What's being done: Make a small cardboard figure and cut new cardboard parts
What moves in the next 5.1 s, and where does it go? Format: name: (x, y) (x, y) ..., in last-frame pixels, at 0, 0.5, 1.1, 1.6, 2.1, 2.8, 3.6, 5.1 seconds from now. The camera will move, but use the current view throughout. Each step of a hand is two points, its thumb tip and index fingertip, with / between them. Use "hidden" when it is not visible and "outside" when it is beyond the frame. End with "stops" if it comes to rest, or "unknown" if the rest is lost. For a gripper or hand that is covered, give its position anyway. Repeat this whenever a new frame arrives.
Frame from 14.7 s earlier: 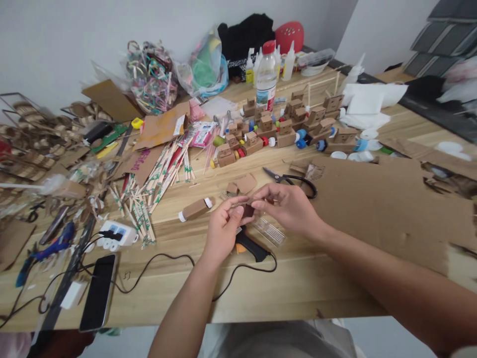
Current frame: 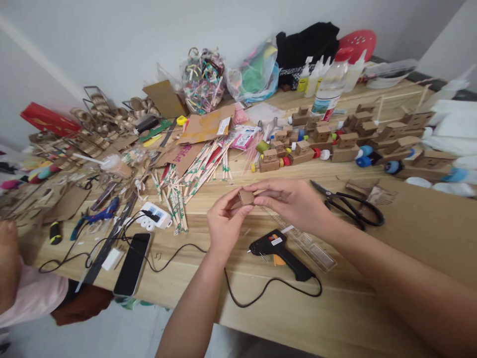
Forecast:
folded cardboard strip: (247, 197) (248, 197) (248, 199) (247, 196) (248, 200) (253, 204) (249, 202) (249, 204)
left hand: (254, 204)/(241, 188) (256, 205)/(241, 193) (256, 205)/(242, 195) (248, 202)/(236, 191) (248, 202)/(240, 192) (249, 207)/(243, 197) (243, 197)/(238, 200) (245, 194)/(238, 203)

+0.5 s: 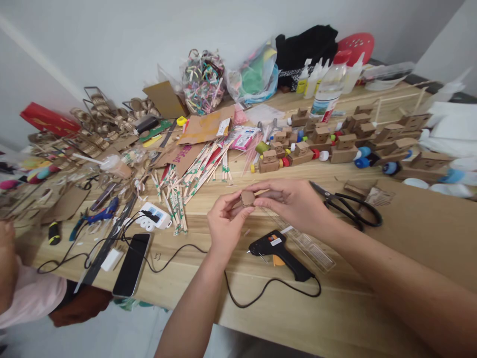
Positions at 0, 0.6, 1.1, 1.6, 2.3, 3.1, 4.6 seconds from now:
left hand: (255, 206)/(241, 193) (256, 206)/(242, 196) (248, 203)/(236, 191) (248, 203)/(239, 193) (249, 207)/(243, 197) (243, 198)/(238, 200) (245, 195)/(238, 204)

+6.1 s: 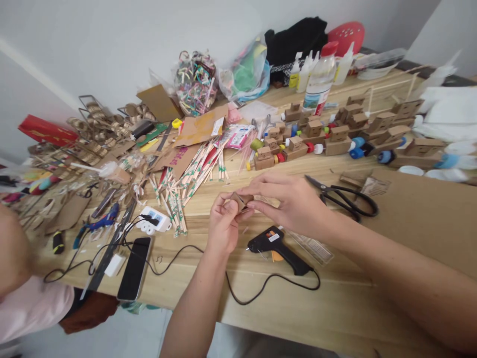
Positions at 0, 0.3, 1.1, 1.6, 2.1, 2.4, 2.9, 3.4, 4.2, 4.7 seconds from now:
folded cardboard strip: (241, 201) (245, 202) (240, 201) (241, 198) (243, 198) (245, 199) (242, 198) (241, 198) (236, 193) (233, 195)
left hand: (237, 200)/(232, 199) (239, 198)/(236, 199) (240, 202)/(232, 198) (249, 204)/(234, 195) (247, 204)/(234, 192) (244, 204)/(237, 192) (239, 204)/(235, 194) (241, 202)/(236, 195) (242, 199)/(229, 190) (237, 203)/(227, 188)
right hand: (247, 197)/(235, 198) (247, 203)/(237, 200) (246, 203)/(248, 210) (247, 200)/(240, 198) (248, 201)/(242, 197) (248, 200)/(240, 196) (246, 202)/(236, 198) (249, 201)/(237, 203) (259, 201)/(258, 199) (291, 258)/(295, 265)

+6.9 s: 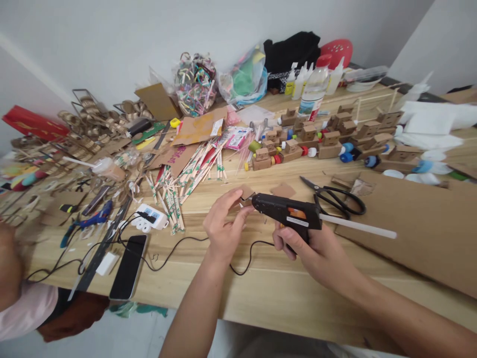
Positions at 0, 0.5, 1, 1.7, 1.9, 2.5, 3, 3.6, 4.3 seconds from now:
folded cardboard strip: (246, 194) (247, 195) (246, 196) (255, 198) (266, 204) (267, 207) (269, 210) (254, 199) (255, 201)
small cardboard box: (243, 199) (244, 199) (244, 200) (251, 201) (262, 206) (262, 209) (264, 211) (252, 202) (253, 203)
black hot glue gun: (290, 214) (295, 214) (298, 213) (342, 193) (340, 209) (346, 220) (346, 224) (304, 221) (303, 222)
left hand: (247, 205)/(242, 191) (249, 206)/(242, 192) (249, 206)/(240, 193) (262, 210)/(246, 194) (273, 216)/(256, 199) (275, 219)/(261, 201) (276, 219)/(266, 205) (258, 209)/(251, 196) (259, 211)/(252, 198)
right hand: (274, 223)/(278, 247) (279, 222)/(281, 245) (279, 221)/(284, 245) (283, 208)/(293, 203) (278, 214)/(286, 214) (281, 218)/(283, 220) (281, 218)/(290, 223) (279, 228)/(280, 231) (279, 227)/(278, 228)

